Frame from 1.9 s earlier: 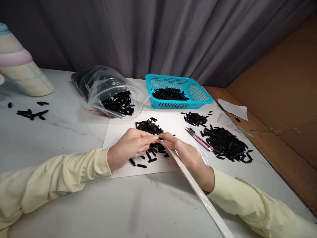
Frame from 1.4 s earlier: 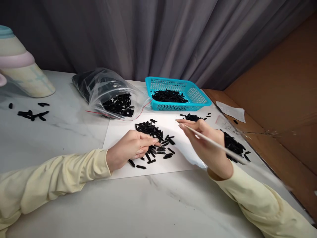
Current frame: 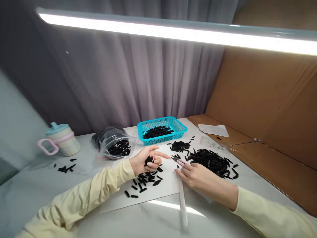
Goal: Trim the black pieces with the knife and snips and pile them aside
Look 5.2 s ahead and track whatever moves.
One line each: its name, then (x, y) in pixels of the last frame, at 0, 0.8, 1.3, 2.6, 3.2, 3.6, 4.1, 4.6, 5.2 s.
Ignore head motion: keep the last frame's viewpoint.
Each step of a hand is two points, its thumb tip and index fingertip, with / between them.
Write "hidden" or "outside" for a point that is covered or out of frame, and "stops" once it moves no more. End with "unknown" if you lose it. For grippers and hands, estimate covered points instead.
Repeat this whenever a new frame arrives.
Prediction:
handful of black pieces: (150, 160) (133, 173) (137, 192) hidden hidden hidden hidden hidden hidden
left hand: (160, 149)/(170, 160) (139, 147)/(143, 170) (146, 189)/(152, 180) (144, 188)/(149, 179) (144, 189)/(150, 181) (143, 189)/(150, 181) (144, 190)/(150, 179) (144, 190)/(151, 180) (144, 188)/(151, 181)
right hand: (186, 174)/(179, 174) (128, 166)/(134, 170) (152, 178)/(153, 182) (151, 185)/(149, 187) (150, 184)/(150, 189) (151, 182)/(148, 187) (149, 185)/(149, 184) (149, 187)/(151, 180) (149, 186)/(152, 180)

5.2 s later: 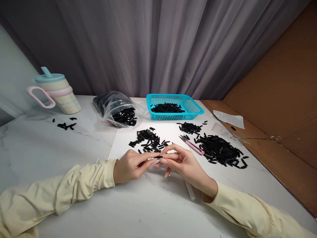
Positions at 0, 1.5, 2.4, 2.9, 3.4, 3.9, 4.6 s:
left hand: (153, 160)/(161, 155) (154, 125)/(161, 135) (155, 119)/(152, 133) (166, 141)/(169, 144) (165, 149)/(172, 147) stops
right hand: (162, 160)/(163, 154) (175, 110)/(172, 108) (151, 133)/(149, 135) (176, 142)/(175, 148) (177, 145)/(174, 148) (174, 150)/(174, 152) (178, 150)/(174, 149)

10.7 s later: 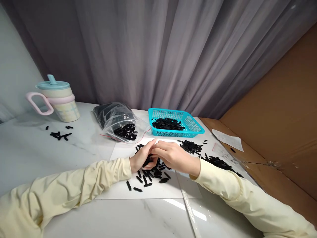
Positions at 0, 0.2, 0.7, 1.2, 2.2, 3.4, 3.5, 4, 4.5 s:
small black piece: hidden (160, 156) (173, 177) stops
left hand: (158, 139)/(153, 159) (164, 145)/(165, 156) (168, 181)/(176, 175) (169, 181)/(177, 176) (168, 177)/(174, 172) stops
right hand: (157, 152)/(153, 157) (166, 154)/(164, 158) (182, 182)/(179, 183) (181, 182)/(178, 184) (181, 174)/(181, 176) (181, 175)/(179, 177) (180, 176)/(178, 176) (179, 181)/(172, 179) (180, 181)/(173, 180)

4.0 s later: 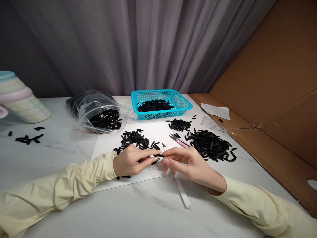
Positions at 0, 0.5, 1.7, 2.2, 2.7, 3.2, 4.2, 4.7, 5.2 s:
long white-handled knife: (177, 178) (177, 178) (177, 178) (178, 173) (196, 143) (241, 171) (229, 189) (205, 201) (214, 201)
small black piece: (159, 155) (160, 156) (160, 161) (159, 160) (160, 161) (159, 163) (158, 155) (158, 152) (159, 155)
left hand: (155, 158)/(161, 154) (154, 157)/(162, 154) (162, 167)/(167, 163) (162, 165)/(164, 162) (161, 164)/(165, 160) (156, 164)/(169, 160) (159, 159)/(162, 164) (157, 152)/(144, 170) (158, 150)/(143, 166)
right hand: (164, 161)/(159, 160) (165, 160)/(160, 160) (179, 154)/(168, 150) (177, 154)/(180, 159) (178, 154)/(181, 165) (181, 166)/(183, 172) (171, 163)/(178, 171) (171, 166)/(169, 173) (172, 166)/(170, 173)

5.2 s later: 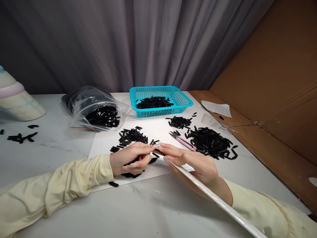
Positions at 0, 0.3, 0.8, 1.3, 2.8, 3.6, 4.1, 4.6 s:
long white-handled knife: (214, 197) (221, 188) (195, 147) (207, 148) (194, 142) (193, 143) (218, 162) (203, 200)
left hand: (157, 146)/(142, 163) (158, 147)/(158, 150) (158, 144)/(160, 146) (157, 145)/(160, 146) (151, 153)/(159, 149) (152, 156)/(159, 153) (155, 153)/(160, 144) (154, 157)/(155, 168)
right hand: (171, 162)/(169, 169) (169, 157)/(169, 162) (166, 155)/(177, 160) (168, 151)/(181, 157) (169, 147)/(169, 148) (166, 147)/(166, 149) (165, 152)/(175, 161) (165, 163)/(159, 167)

